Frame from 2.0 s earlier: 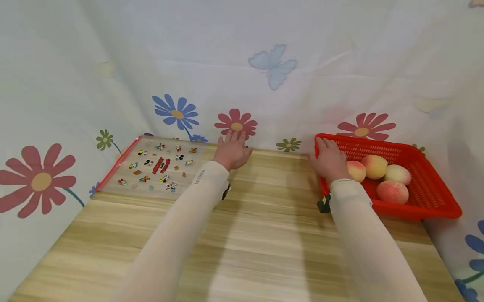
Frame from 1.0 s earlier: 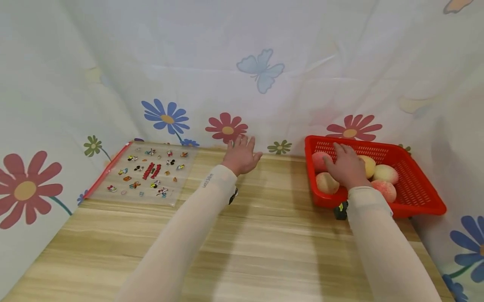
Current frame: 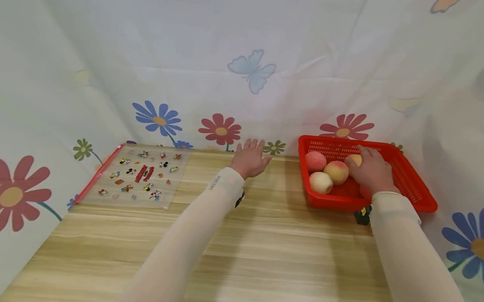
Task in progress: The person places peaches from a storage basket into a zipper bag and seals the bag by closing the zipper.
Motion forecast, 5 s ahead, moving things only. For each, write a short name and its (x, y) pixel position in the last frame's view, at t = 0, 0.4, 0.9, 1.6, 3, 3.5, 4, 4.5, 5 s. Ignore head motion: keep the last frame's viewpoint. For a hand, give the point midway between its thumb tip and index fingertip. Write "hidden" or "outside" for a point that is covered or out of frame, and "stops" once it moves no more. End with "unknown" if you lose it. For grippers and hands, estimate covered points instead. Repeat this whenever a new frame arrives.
red plastic basket of peaches: (361, 174) (361, 174) (361, 174) (361, 174) (361, 174) (359, 174) (356, 174) (351, 173) (345, 173)
left hand: (262, 149) (269, 151) (278, 152) (292, 156) (306, 163) (302, 164) (298, 163) (293, 163) (287, 163)
right hand: (345, 153) (355, 155) (369, 158) (386, 165) (396, 177) (397, 188) (402, 184) (400, 182) (394, 181)

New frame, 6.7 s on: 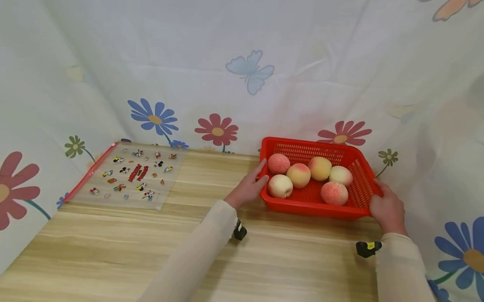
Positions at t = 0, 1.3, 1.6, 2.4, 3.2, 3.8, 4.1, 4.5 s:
red plastic basket of peaches: (320, 177) (303, 176) (300, 176) (289, 174) (277, 173) (269, 173) (264, 172) (259, 172)
left hand: (263, 166) (248, 165) (244, 165) (233, 164) (221, 163) (213, 164) (208, 164) (203, 163)
right hand: (370, 185) (354, 182) (350, 182) (339, 180) (326, 178) (319, 178) (313, 178) (309, 178)

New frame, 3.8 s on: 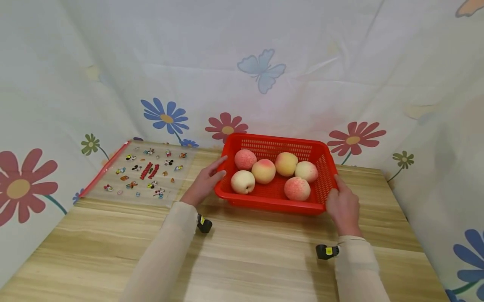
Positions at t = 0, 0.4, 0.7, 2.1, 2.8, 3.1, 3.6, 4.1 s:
red plastic basket of peaches: (279, 173) (274, 172) (269, 172) stops
left hand: (223, 163) (218, 163) (213, 163) (208, 160) (185, 155) (174, 156) (162, 161) (158, 173)
right hand: (330, 179) (324, 179) (320, 179) (313, 182) stops

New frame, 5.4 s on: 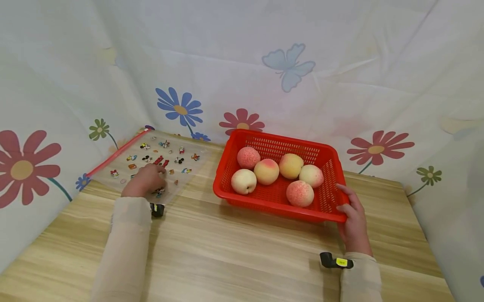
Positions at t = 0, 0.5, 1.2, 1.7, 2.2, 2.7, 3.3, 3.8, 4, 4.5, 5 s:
clear cartoon-print bag with red zipper: (154, 163) (154, 163) (155, 163) (155, 163) (155, 164) (154, 165) (152, 168) (155, 171) stops
left hand: (163, 177) (161, 170) (168, 168) (169, 169) (166, 171) (164, 170) (161, 174) (164, 163) (167, 168) (169, 173) (169, 172)

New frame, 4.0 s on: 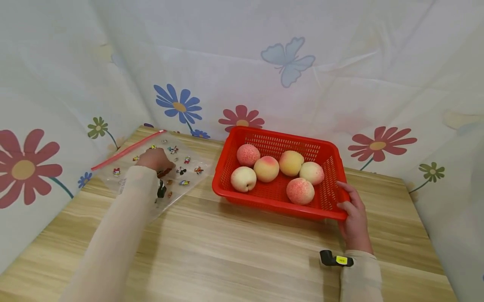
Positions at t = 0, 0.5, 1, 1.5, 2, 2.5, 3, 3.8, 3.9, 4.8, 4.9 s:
left hand: (166, 166) (169, 171) (169, 170) (167, 172) (168, 167) (168, 169) (169, 166) (169, 177) (169, 177) (168, 172) (168, 171)

